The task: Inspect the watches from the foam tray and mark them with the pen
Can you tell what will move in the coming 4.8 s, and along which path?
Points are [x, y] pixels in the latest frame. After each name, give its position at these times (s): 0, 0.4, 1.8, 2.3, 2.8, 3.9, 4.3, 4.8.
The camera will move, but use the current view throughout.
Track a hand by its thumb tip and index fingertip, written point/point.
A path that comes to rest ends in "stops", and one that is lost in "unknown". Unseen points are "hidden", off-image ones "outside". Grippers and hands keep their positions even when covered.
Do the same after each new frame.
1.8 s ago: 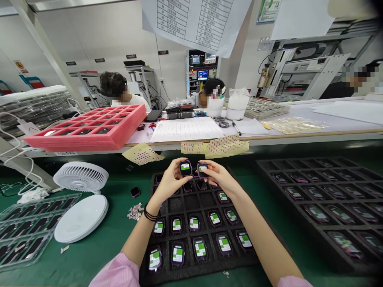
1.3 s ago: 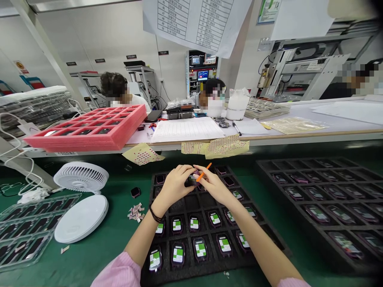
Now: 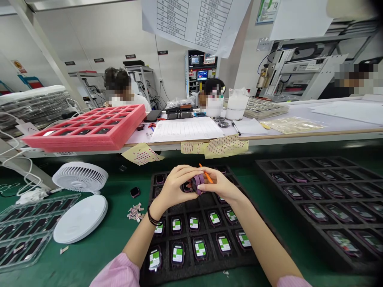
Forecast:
orange pen: [206, 175] [206, 174] [235, 176] [237, 178] [234, 181] [213, 174] [213, 173] [217, 172]
purple smartwatch body: [193, 184] [192, 184] [193, 180] [193, 181] [194, 181] [186, 175] [186, 175] [182, 165]
purple smartwatch body: [198, 183] [198, 182] [197, 178] [199, 179] [198, 179] [195, 173] [196, 173] [201, 171]
left hand: [199, 189]/[204, 173] [197, 189]/[204, 173] [197, 188]/[198, 169] [198, 188]/[200, 169] [198, 188]/[200, 170] [198, 183]/[196, 164] [198, 182]/[198, 168] [188, 174]/[181, 156]
right hand: [198, 188]/[192, 174] [197, 187]/[192, 173] [236, 168]/[218, 180] [228, 169]/[214, 180] [224, 172]/[211, 182] [198, 177]/[212, 178] [198, 176]/[212, 178] [204, 170]/[215, 177]

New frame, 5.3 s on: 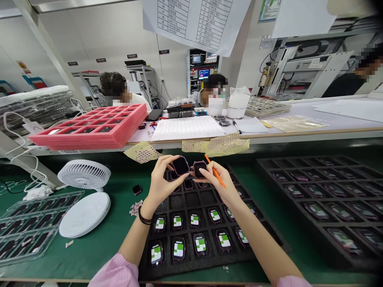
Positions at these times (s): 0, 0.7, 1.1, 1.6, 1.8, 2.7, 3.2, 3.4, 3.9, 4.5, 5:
orange pen: [215, 171] [200, 186] [242, 185] [240, 184] [233, 183] [204, 180] [209, 181] [207, 184] [208, 186] [209, 186] [207, 182]
purple smartwatch body: [180, 166] [159, 203] stops
purple smartwatch body: [200, 169] [175, 202] [175, 202] [175, 202] [175, 202] hidden hidden hidden hidden hidden hidden
purple smartwatch body: [223, 194] [223, 194] [223, 194] [224, 194] [221, 186] [187, 182] [183, 185] [183, 185] [185, 188] [182, 186] [184, 182]
purple smartwatch body: [238, 193] [238, 193] [238, 193] [237, 192] [238, 189] [196, 182] [198, 187] [197, 188] [196, 190] [195, 188] [198, 182]
left hand: [185, 174]/[179, 158] [166, 205]/[167, 198] [212, 202]/[211, 196] [224, 202]/[223, 190] [222, 193]/[220, 182] [186, 177]/[187, 174] [187, 184]/[185, 178] [183, 182]/[185, 178] [185, 185]/[186, 180] [183, 185]/[183, 177] [188, 187]/[184, 176]
right hand: [202, 170]/[212, 176] [189, 189]/[198, 194] [234, 187]/[236, 188] [235, 185]/[231, 187] [235, 181]/[231, 184] [195, 181]/[194, 176] [199, 183]/[196, 179] [197, 187]/[195, 182] [198, 185]/[195, 184] [199, 185]/[196, 183] [197, 189]/[196, 179]

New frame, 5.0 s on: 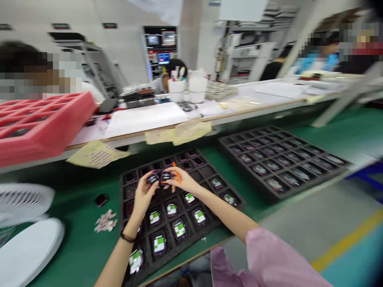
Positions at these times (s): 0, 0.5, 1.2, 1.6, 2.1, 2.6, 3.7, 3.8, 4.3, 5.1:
purple smartwatch body: [153, 179] [158, 176] [153, 183] [153, 186] [153, 186] [153, 186] [153, 184] [153, 184] [154, 185] [152, 188]
left hand: [159, 182]/[154, 172] [163, 181]/[155, 170] [154, 182]/[155, 175] [154, 183]/[155, 176] [153, 182]/[156, 177] [152, 182]/[156, 177] [154, 183]/[155, 177] [155, 183]/[155, 177] [154, 183]/[156, 177] [153, 182]/[155, 180]

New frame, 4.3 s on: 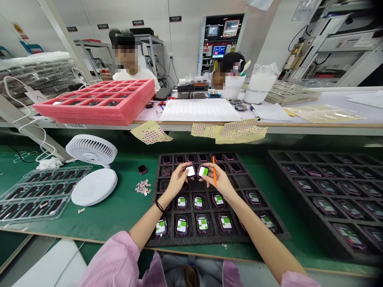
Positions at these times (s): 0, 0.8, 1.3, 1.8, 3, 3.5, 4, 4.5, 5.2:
right hand: [202, 176]/[204, 166] [201, 178]/[203, 167] [204, 172]/[207, 169] [200, 178]/[204, 168] [207, 170]/[206, 166] stops

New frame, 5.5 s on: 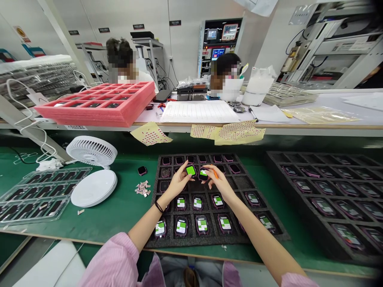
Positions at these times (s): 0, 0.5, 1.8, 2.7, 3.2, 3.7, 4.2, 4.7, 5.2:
orange pen: [214, 172] [214, 173] [209, 182] [224, 188] [222, 186] [221, 187] [221, 189] [219, 190] [222, 188]
purple smartwatch body: [190, 171] [192, 172] [195, 182] [192, 177] stops
purple smartwatch body: [203, 174] [203, 174] [199, 181] [195, 176] stops
left hand: [194, 174]/[190, 160] [197, 181]/[192, 161] [202, 190]/[204, 175] [197, 183]/[196, 169] stops
right hand: [205, 170]/[203, 167] [204, 171]/[202, 168] [197, 186]/[194, 177] [224, 180]/[207, 187] [220, 179]/[204, 186] [219, 178]/[203, 185] [218, 182]/[202, 189] [216, 181]/[201, 189] [221, 180]/[205, 188]

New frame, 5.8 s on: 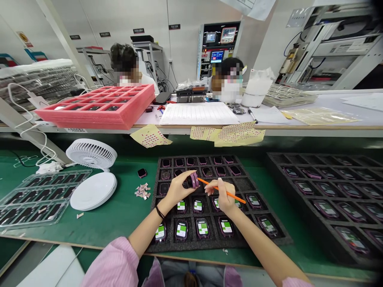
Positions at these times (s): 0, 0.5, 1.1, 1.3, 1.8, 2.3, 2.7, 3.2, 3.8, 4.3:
orange pen: [221, 191] [211, 181] [215, 179] [215, 179] [218, 177] [225, 184] [189, 199] [190, 187] [184, 191] [201, 176]
purple smartwatch body: [193, 180] [190, 184] [189, 182] [189, 182] [191, 174] [191, 192] [191, 192] [191, 192] [191, 192] hidden
purple smartwatch body: [197, 179] [196, 181] [198, 180] [198, 180] [207, 176] [210, 190] [210, 190] [210, 190] [210, 190] hidden
purple smartwatch body: hidden hidden hidden hidden hidden [155, 216] [155, 216] [155, 216] [157, 207] [158, 206]
purple smartwatch body: [181, 206] [181, 206] [181, 206] [181, 206] [181, 206] [181, 206] [181, 206] [181, 206] [177, 199] [186, 181]
left hand: [195, 186]/[196, 172] [197, 187]/[198, 174] [202, 190]/[197, 172] [200, 187]/[197, 172] [195, 181]/[192, 169] [180, 187]/[179, 181] [154, 195]/[157, 200] [160, 186]/[165, 185] [172, 198]/[172, 189] [171, 202]/[174, 188]
right hand: [219, 182]/[204, 190] [197, 184]/[206, 183] [201, 180]/[212, 180] [202, 178]/[212, 180] [206, 173]/[214, 178] [215, 178]/[217, 183] [182, 195]/[184, 204] [184, 184]/[184, 191] [179, 188]/[176, 192] [189, 177]/[187, 170]

